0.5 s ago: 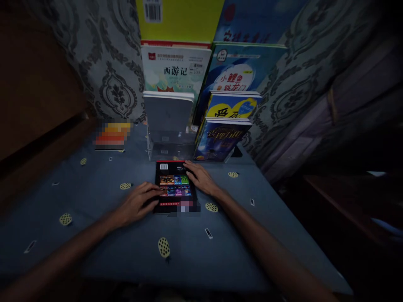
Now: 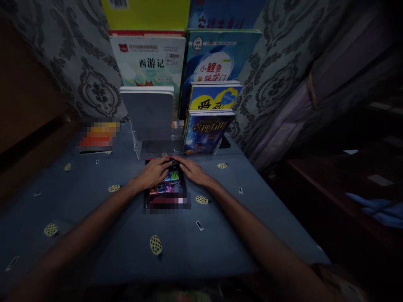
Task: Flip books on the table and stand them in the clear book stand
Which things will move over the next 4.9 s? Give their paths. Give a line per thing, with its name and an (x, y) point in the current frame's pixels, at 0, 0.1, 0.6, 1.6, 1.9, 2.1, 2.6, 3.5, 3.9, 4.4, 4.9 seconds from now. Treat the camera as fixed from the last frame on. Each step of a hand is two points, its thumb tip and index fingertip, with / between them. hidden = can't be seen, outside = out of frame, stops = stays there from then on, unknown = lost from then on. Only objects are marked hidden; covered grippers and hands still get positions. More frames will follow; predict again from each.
red and black folk culture book: (166, 182) (165, 183) (166, 183) (160, 198) (158, 197) (158, 196) (158, 195) (159, 195) (156, 197) (155, 201) (170, 185)
left hand: (167, 169)/(173, 163) (172, 173)/(178, 167) (184, 210)/(189, 195) (166, 208)/(165, 213) (170, 208)/(168, 199) (175, 217)/(174, 200) (174, 213)/(175, 204) (161, 195)/(163, 181) (155, 189)/(153, 176) (152, 181)/(146, 181) (145, 179)/(152, 181)
right hand: (179, 164)/(171, 157) (179, 164)/(171, 157) (177, 168)/(171, 159) (167, 235)/(161, 215) (168, 227)/(157, 220) (195, 198)/(185, 192) (200, 198)/(189, 191) (178, 185)/(171, 177) (180, 198)/(176, 185) (181, 196)/(183, 172) (196, 207)/(182, 202)

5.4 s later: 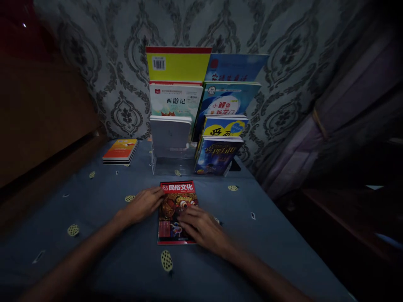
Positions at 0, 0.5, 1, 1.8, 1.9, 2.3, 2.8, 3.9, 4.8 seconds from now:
left hand: (162, 199)/(167, 198) (163, 201)/(167, 193) (164, 200)/(167, 192) (170, 193)/(174, 191) (173, 191)/(178, 189) (180, 189)/(187, 186) (188, 190)/(190, 185) (191, 190)/(196, 183) (191, 189)/(193, 186)
right hand: (180, 222)/(174, 221) (167, 195)/(156, 185) (184, 190)/(174, 182) (195, 181)/(188, 174) (196, 181)/(189, 174) (198, 181)/(192, 173) (200, 183)/(194, 176) (201, 183)/(195, 177) (197, 186)/(191, 184)

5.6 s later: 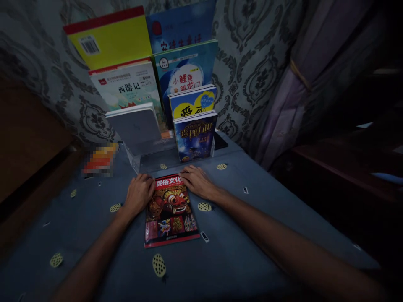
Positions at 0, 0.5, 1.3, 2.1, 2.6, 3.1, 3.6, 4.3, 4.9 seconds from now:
red and black folk culture book: (169, 206) (169, 208) (144, 208) (146, 200) (147, 200) (147, 201) (145, 202) (153, 210) (164, 205)
left hand: (154, 181)/(154, 184) (156, 183)/(155, 183) (164, 184)/(163, 177) (176, 196)/(172, 192) (176, 196)/(172, 192) (176, 196)/(172, 192) (171, 194)/(171, 189) (154, 180)/(152, 182) (151, 182)/(151, 185)
right hand: (180, 179)/(178, 179) (181, 176)/(178, 179) (175, 183)/(177, 193) (178, 180)/(171, 181) (178, 180)/(172, 184) (177, 181)/(171, 184) (175, 186)/(174, 191) (177, 188)/(177, 191) (178, 183)/(176, 179)

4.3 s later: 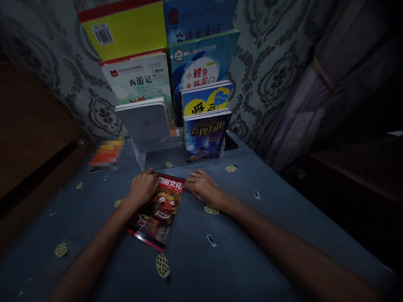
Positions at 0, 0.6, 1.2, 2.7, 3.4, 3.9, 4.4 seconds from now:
red and black folk culture book: (157, 208) (168, 204) stops
left hand: (160, 178)/(157, 180) (157, 180)/(157, 182) (145, 201)/(154, 195) (175, 183)/(180, 180) (187, 216)/(197, 210) (163, 192)/(173, 186) (157, 183)/(164, 178)
right hand: (184, 188)/(183, 190) (184, 183)/(182, 179) (182, 185)/(181, 178) (191, 173)/(185, 161) (188, 175)/(183, 163) (185, 180)/(180, 175) (159, 206)/(164, 185)

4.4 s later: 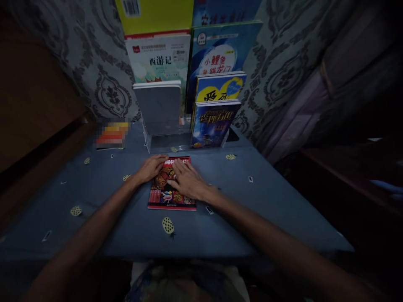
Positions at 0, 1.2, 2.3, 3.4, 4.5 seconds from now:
left hand: (164, 163)/(170, 159) (183, 163)/(188, 159) (150, 193)/(158, 187) (144, 218)/(158, 209) (194, 181)/(202, 176)
right hand: (166, 181)/(171, 165) (183, 230)/(172, 207) (182, 228)/(170, 207) (195, 240)/(182, 218) (195, 241)/(184, 217)

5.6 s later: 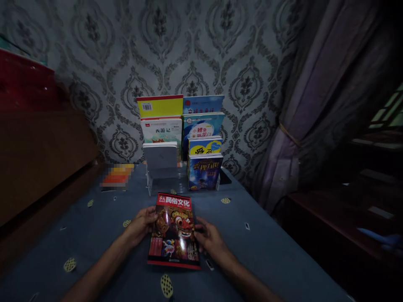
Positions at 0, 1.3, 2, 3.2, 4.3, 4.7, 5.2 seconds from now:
red and black folk culture book: (174, 229) (171, 198) (163, 148) (166, 155) (164, 160) stops
left hand: (162, 216)/(163, 210) (158, 201)/(166, 189) (150, 153)/(155, 143) (150, 159)/(152, 157) (151, 152)/(156, 137) (151, 154)/(147, 138) (148, 146)/(150, 140)
right hand: (193, 229)/(189, 218) (185, 198)/(182, 191) (174, 151)/(174, 148) (178, 157)/(177, 157) (177, 164)/(175, 157) (175, 150)/(176, 135) (174, 144)/(172, 138)

